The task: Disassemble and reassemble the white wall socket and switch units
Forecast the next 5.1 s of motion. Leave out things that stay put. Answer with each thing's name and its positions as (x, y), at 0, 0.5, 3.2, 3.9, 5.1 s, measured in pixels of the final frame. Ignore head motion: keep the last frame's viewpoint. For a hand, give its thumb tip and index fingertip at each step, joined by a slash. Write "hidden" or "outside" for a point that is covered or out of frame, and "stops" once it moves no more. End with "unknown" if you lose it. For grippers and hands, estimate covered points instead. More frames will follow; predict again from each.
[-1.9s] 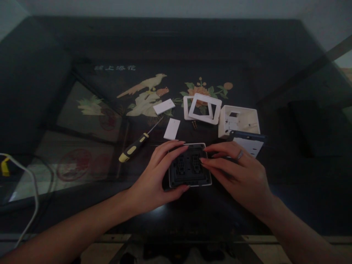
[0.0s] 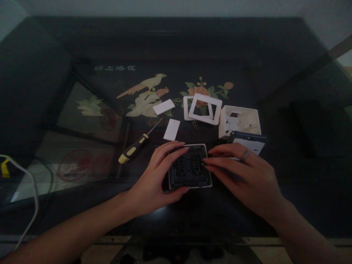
yellow and black screwdriver: (137, 144) (137, 144) (294, 153) hidden (263, 159)

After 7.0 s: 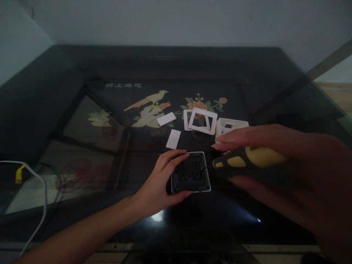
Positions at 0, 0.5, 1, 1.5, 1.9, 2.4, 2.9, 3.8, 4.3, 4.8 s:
yellow and black screwdriver: (245, 160) (245, 165) (242, 173) (249, 169) (250, 168) (246, 173) (244, 171) (245, 162) (246, 162) (241, 152)
right hand: (231, 168)/(218, 146) (231, 169)/(215, 150) (241, 176)/(226, 177) (243, 171)/(215, 155) (238, 175)/(218, 152) (231, 176)/(220, 165) (241, 171)/(218, 163) (254, 168)/(231, 137) (266, 173)/(238, 138) (258, 169)/(226, 128)

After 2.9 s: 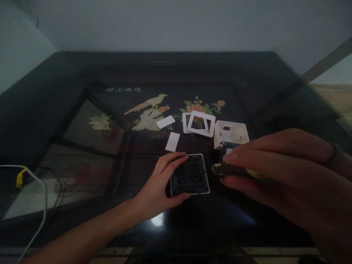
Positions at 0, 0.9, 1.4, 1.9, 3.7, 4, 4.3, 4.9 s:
yellow and black screwdriver: (238, 172) (238, 162) (239, 162) (233, 153) (240, 164) (238, 164) (237, 165) (237, 156)
right hand: (235, 171)/(214, 164) (247, 169)/(223, 140) (258, 173)/(229, 141) (250, 169)/(219, 131) (255, 177)/(232, 150) unknown

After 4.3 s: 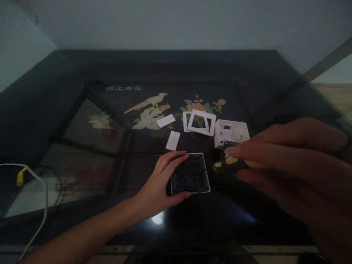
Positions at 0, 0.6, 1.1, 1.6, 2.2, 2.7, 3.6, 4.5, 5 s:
yellow and black screwdriver: (238, 164) (237, 155) (237, 156) (238, 157) (239, 158) (239, 159) (241, 162) (242, 166) (237, 163)
left hand: (187, 193)/(188, 158) (189, 191)/(189, 158) (189, 191)/(189, 159) (190, 191)/(189, 159) (194, 205)/(183, 149) (189, 197)/(182, 147) (187, 192)/(186, 154) (186, 191)/(187, 156) (187, 192)/(188, 157)
right hand: (248, 174)/(232, 157) (249, 154)/(226, 138) (247, 154)/(226, 139) (247, 153)/(220, 138) (247, 152)/(221, 137) (248, 155)/(221, 140) (243, 164)/(223, 141) (260, 168)/(222, 136) (217, 161)/(219, 149)

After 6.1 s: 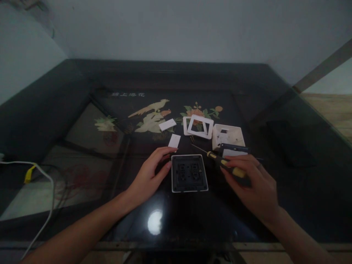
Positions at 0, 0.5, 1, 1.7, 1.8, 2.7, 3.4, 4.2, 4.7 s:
yellow and black screwdriver: (222, 161) (207, 164) (193, 147) stops
small metal screw: (191, 139) (191, 139) hidden hidden hidden (181, 164) (179, 165) (181, 170) (180, 172)
left hand: (171, 162)/(178, 152) (175, 168)/(183, 158) (185, 142)/(189, 142) (189, 138)/(192, 139) (190, 138)/(191, 140) (175, 164)/(181, 164) (176, 165)/(180, 165) (178, 170)/(183, 170) (179, 171)/(182, 171)
right hand: (225, 168)/(225, 166) (210, 172)/(208, 169) (213, 175)/(208, 169) (217, 176)/(213, 174) (217, 175)/(213, 174) (192, 192)/(189, 161) (185, 199)/(184, 161) (187, 194)/(185, 159) (186, 195)/(184, 160)

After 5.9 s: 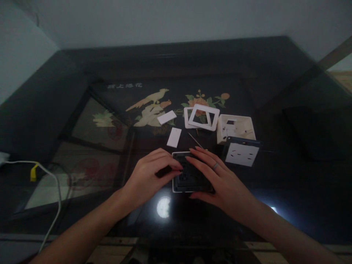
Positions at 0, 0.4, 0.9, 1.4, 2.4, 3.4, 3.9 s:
yellow and black screwdriver: (196, 142) (196, 142) (196, 142) (200, 145) (143, 140) (136, 142) (136, 146)
left hand: (179, 170)/(181, 170) (176, 163)/(181, 160) (177, 165)/(183, 162) (225, 184)/(233, 180) (127, 125)/(126, 112) (143, 142)/(121, 115) (144, 147)/(121, 121)
right hand: (190, 194)/(186, 159) (190, 194)/(186, 159) (189, 198)/(186, 159) (259, 150)/(250, 144) (192, 192)/(189, 159) stops

